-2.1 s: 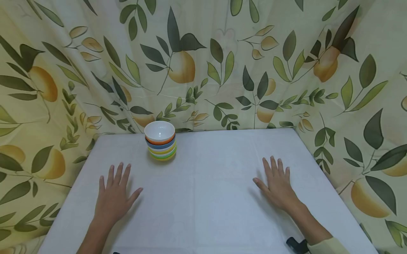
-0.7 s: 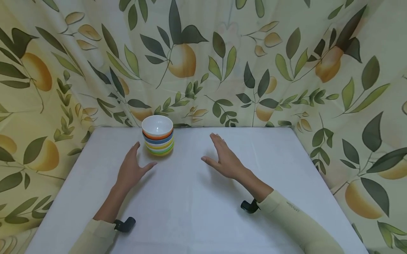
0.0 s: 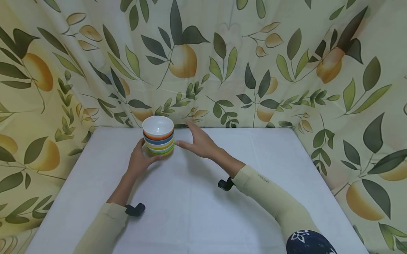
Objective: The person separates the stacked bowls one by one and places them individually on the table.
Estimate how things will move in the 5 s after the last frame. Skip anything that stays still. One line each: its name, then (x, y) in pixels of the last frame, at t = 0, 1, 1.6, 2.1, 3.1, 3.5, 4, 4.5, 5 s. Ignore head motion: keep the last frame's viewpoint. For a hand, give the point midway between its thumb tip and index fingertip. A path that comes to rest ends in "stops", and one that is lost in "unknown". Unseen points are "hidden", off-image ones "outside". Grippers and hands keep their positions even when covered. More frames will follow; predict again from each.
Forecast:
white bowl: (158, 127) (158, 125) (162, 124) (178, 114) (201, 134) (200, 137) (199, 138) stops
orange bowl: (158, 137) (156, 137) (161, 136) (163, 127) (170, 122) stops
dark blue bowl: (159, 142) (159, 141) (163, 140) (165, 138) (171, 133) stops
white bowl: (160, 145) (160, 145) (164, 143) (165, 141) (171, 138) stops
yellow bowl: (160, 148) (160, 148) (164, 145) (165, 144) (171, 140) stops
pale blue bowl: (160, 151) (160, 150) (164, 148) (166, 147) (171, 142) stops
lime green bowl: (161, 154) (162, 153) (165, 151) (167, 149) (172, 145) stops
left hand: (160, 146) (165, 145) (169, 143) (172, 143) (176, 138) stops
right hand: (188, 131) (168, 125) (172, 122) (185, 115) (211, 133) (209, 137) (210, 137) (209, 129) (192, 121)

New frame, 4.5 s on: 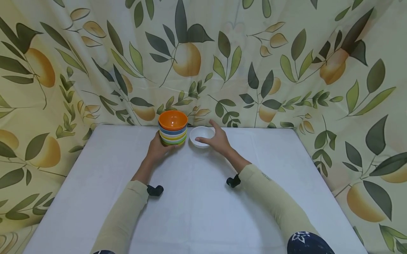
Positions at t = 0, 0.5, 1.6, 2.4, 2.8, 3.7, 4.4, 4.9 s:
orange bowl: (173, 121) (173, 121) (174, 118) (179, 113) (194, 116) (220, 124) (228, 131) (230, 134)
dark blue bowl: (173, 132) (172, 132) (170, 132) (170, 126) (172, 125) stops
right hand: (211, 129) (194, 120) (184, 117) (189, 113) (202, 116) (229, 124) (236, 130) (238, 134)

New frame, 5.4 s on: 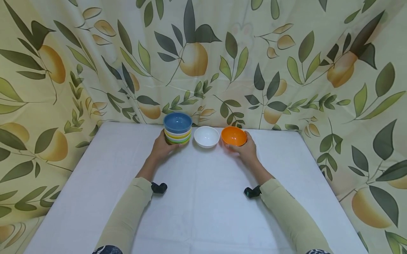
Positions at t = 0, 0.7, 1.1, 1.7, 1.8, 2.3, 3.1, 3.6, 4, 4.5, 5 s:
dark blue bowl: (177, 123) (178, 123) (177, 123) (177, 122) (177, 123) (177, 123) (177, 123) (178, 121) (178, 119) (193, 121) (213, 121)
right hand: (243, 137) (244, 138) (245, 138) (247, 131) (244, 127) (209, 120) (188, 122) (188, 120) (189, 118) (204, 120) (224, 121)

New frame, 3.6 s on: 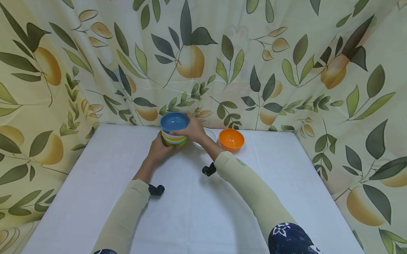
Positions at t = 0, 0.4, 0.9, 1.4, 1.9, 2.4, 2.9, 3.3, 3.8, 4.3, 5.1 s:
dark blue bowl: (175, 122) (175, 120) (190, 122) (209, 123) (233, 120) (246, 125) (257, 131) (259, 137) (259, 141) stops
white bowl: (172, 136) (172, 135) (172, 129) stops
right hand: (185, 122) (186, 120) (201, 121) (221, 122) (243, 120) (256, 124) (266, 131) (269, 137) (269, 142) unknown

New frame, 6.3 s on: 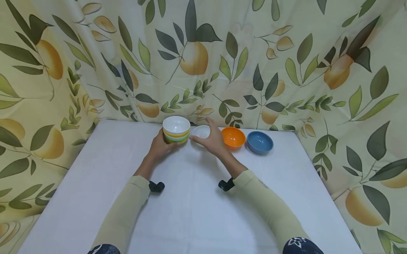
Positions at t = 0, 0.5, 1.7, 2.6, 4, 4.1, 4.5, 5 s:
white bowl: (176, 126) (176, 126) (176, 121) (186, 123) (192, 156) stops
yellow bowl: (176, 135) (172, 135) (173, 134) (170, 129) (177, 128) stops
right hand: (206, 126) (189, 126) (184, 121) (196, 122) (200, 156) stops

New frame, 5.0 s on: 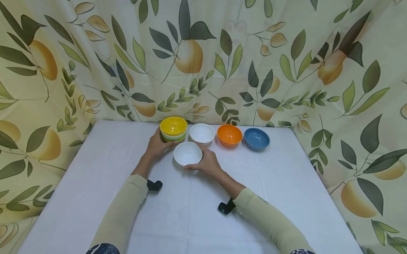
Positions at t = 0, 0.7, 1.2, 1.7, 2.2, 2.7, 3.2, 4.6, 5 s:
yellow bowl: (174, 126) (174, 126) (174, 127) (173, 127) (172, 127) (173, 126) (173, 124) (197, 125) (205, 131)
pale blue bowl: (174, 137) (174, 137) (174, 137) (173, 138) (171, 137) (171, 137) (173, 137) (173, 129) (173, 129)
right hand: (197, 154) (198, 154) (206, 146) (194, 127) (183, 127) (183, 127) (183, 125) (205, 126) (214, 131)

